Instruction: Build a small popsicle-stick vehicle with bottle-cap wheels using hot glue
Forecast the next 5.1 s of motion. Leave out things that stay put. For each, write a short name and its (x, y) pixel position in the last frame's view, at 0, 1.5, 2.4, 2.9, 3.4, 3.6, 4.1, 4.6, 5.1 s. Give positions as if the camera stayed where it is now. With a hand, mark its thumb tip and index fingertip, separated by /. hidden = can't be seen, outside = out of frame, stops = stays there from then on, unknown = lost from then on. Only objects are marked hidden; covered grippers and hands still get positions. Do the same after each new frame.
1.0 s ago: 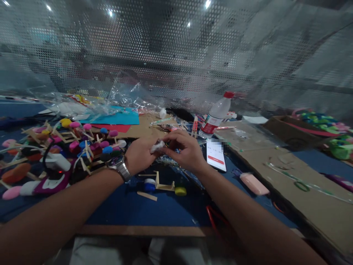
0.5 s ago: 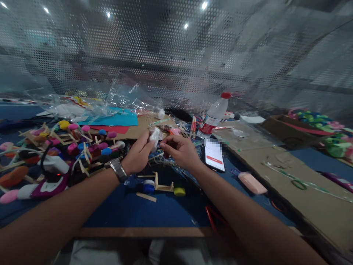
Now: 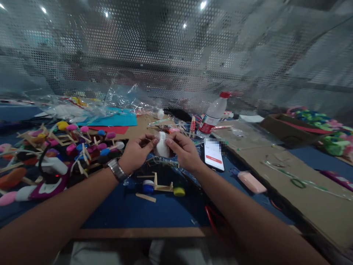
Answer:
left hand: (162, 139)/(158, 140) (160, 139)/(159, 144) (152, 134)/(153, 141) (156, 140)/(154, 148) (155, 137)/(154, 144) (159, 141)/(157, 149) (155, 138)/(156, 145) (155, 138)/(156, 145) (162, 145)/(158, 140)
right hand: (167, 138)/(170, 147) (167, 141)/(176, 154) (165, 142)/(174, 157) (164, 143)/(172, 156) (164, 142)/(174, 155) (161, 145)/(172, 157) (164, 143)/(173, 156) (161, 145)/(172, 156) (162, 144)/(163, 140)

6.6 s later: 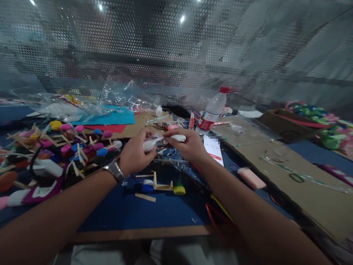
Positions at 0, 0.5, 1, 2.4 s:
clear packet of white clay: (151, 144) (141, 129) (131, 119) (122, 131)
small lump of white clay: (178, 138) (187, 129) hidden hidden
left hand: (155, 147)/(153, 136) (145, 136)/(144, 124) (141, 125)/(137, 120) (107, 88)/(129, 110)
right hand: (163, 140)/(164, 137) (173, 127)/(177, 124) (195, 109)/(181, 126) (173, 143)/(174, 137)

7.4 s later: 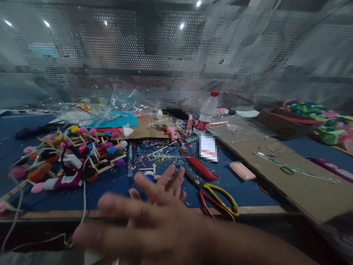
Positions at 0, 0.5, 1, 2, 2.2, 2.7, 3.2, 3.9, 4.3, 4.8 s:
small lump of white clay: hidden hidden (157, 201) (165, 202) (163, 203) (192, 176) (191, 169) (186, 178) (181, 183) (176, 181)
popsicle-stick vehicle with bottle-cap wheels: (156, 177) (156, 177) (156, 177) (156, 177) (156, 177) (156, 177) (162, 174) (162, 173) (165, 168) (165, 169)
left hand: (149, 174)/(166, 162) (149, 169)/(164, 152) (135, 167)/(163, 157) (160, 200)/(163, 188) (160, 202)/(160, 184) (150, 184)/(146, 163) (150, 179)/(152, 173) (162, 185)/(160, 179) (171, 186)/(162, 175) (177, 192)/(169, 177)

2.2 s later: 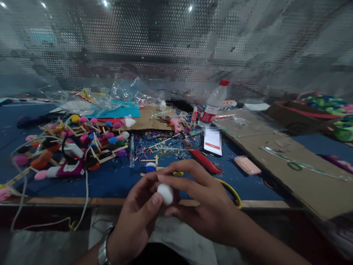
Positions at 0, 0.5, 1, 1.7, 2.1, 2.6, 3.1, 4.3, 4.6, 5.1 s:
small lump of white clay: (165, 194) (195, 169) (194, 161) (189, 170) (183, 175) (179, 173) (177, 173) (176, 178) (175, 179) (175, 175)
popsicle-stick vehicle with bottle-cap wheels: (162, 169) (162, 169) (163, 166) (163, 166) (167, 160) (166, 162) (164, 163) (166, 164) (165, 164) (163, 161)
left hand: (161, 193)/(162, 175) (151, 175)/(147, 155) (151, 170)/(154, 165) (164, 176)/(161, 170) (173, 178)/(164, 166) (179, 184)/(171, 169) (173, 186)/(169, 169) (172, 183)/(171, 171) stops
right hand: (165, 214)/(158, 177) (193, 176)/(189, 158) (194, 165)/(192, 156) (188, 177)/(188, 162) (183, 182)/(185, 167) (180, 179)/(182, 171) (179, 180)/(181, 173) (179, 174)/(170, 162) (177, 173)/(168, 162) (185, 167)/(168, 161)

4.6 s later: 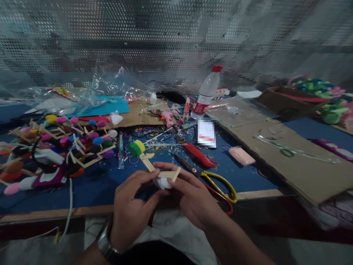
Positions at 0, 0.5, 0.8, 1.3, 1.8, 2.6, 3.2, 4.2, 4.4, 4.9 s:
small lump of white clay: (165, 183) (165, 178) (163, 180) (162, 151) (156, 133) (156, 134) (159, 136) (159, 137) stops
popsicle-stick vehicle with bottle-cap wheels: (152, 169) (149, 166) (148, 165) (148, 140) (144, 125) (142, 130) (145, 131) stops
left hand: (163, 187)/(161, 174) (164, 186)/(159, 172) (164, 186)/(159, 172) (166, 162)/(156, 147) (160, 142)/(151, 132) (158, 144)/(149, 134) (157, 145)/(152, 136) (162, 145)/(153, 136) stops
right hand: (166, 178)/(157, 165) (175, 170)/(156, 163) (165, 174)/(155, 164) (166, 148)/(154, 144) (154, 130)/(146, 128) (149, 138)/(148, 124) (146, 137)/(144, 130) (158, 135)/(149, 126) (159, 135)/(148, 127) (162, 139)/(148, 128)

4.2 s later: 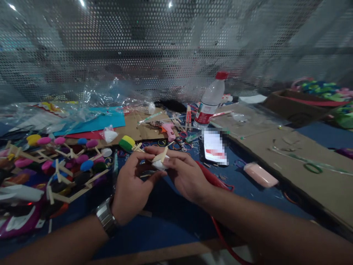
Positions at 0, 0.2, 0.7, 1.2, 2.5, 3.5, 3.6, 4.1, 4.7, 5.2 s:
small lump of white clay: (162, 163) (163, 165) (164, 165) (162, 164) (155, 158) (154, 160) (155, 160) (161, 160) (166, 160) (168, 160)
left hand: (166, 172)/(154, 160) (167, 173)/(156, 161) (168, 172)/(156, 160) (166, 173)/(155, 160) (163, 168)/(148, 157) (158, 170)/(148, 160) (159, 170)/(149, 160) (164, 172)/(151, 160) (165, 173)/(154, 160) (166, 174)/(156, 162)
right hand: (161, 161)/(149, 151) (162, 162)/(148, 152) (166, 166)/(148, 152) (158, 158)/(146, 154) (153, 160)/(156, 159) (156, 169)/(155, 161) (157, 167)/(156, 162) (159, 177)/(158, 141) (153, 166)/(157, 148) (152, 162)/(156, 158)

